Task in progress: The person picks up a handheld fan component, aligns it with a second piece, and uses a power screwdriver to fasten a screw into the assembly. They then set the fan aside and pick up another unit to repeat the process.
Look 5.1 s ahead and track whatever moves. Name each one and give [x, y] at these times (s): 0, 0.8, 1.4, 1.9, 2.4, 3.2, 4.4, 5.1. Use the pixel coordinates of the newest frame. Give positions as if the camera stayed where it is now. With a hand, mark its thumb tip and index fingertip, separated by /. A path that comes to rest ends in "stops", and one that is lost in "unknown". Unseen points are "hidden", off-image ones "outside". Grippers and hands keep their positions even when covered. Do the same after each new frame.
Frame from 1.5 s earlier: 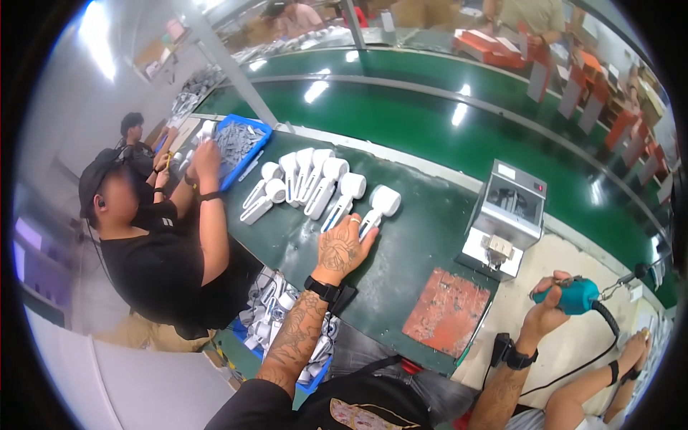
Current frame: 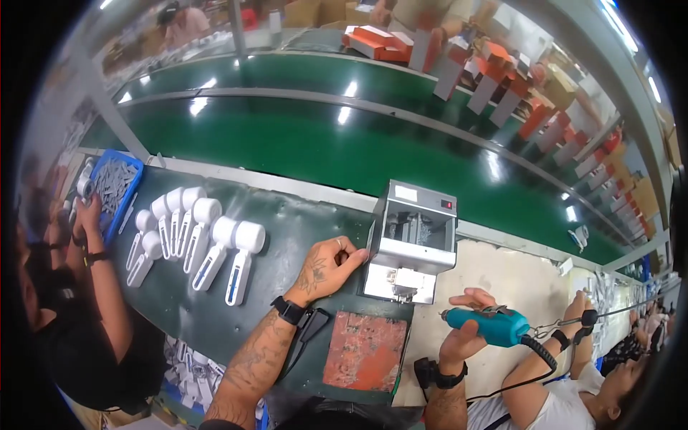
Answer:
teal power screwdriver: [492, 326] [487, 324] [492, 321] [502, 289] [484, 313] [476, 309] [488, 308] [472, 306]
right hand: [472, 325]/[477, 291] [464, 324]/[466, 295] [466, 315]/[470, 290] [477, 277]/[489, 259] [457, 304]/[471, 277] [446, 302]/[463, 277] [459, 302]/[471, 275] [444, 300]/[463, 277]

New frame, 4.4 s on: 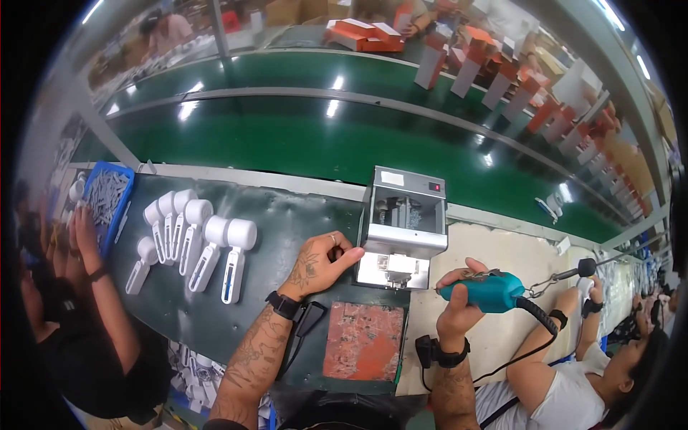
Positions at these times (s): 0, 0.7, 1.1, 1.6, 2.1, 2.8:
teal power screwdriver: [489, 291] [473, 291] [460, 286] [460, 290] stops
right hand: [459, 286]/[470, 259] [444, 285]/[462, 261] [431, 282]/[453, 259] [431, 284]/[451, 261] stops

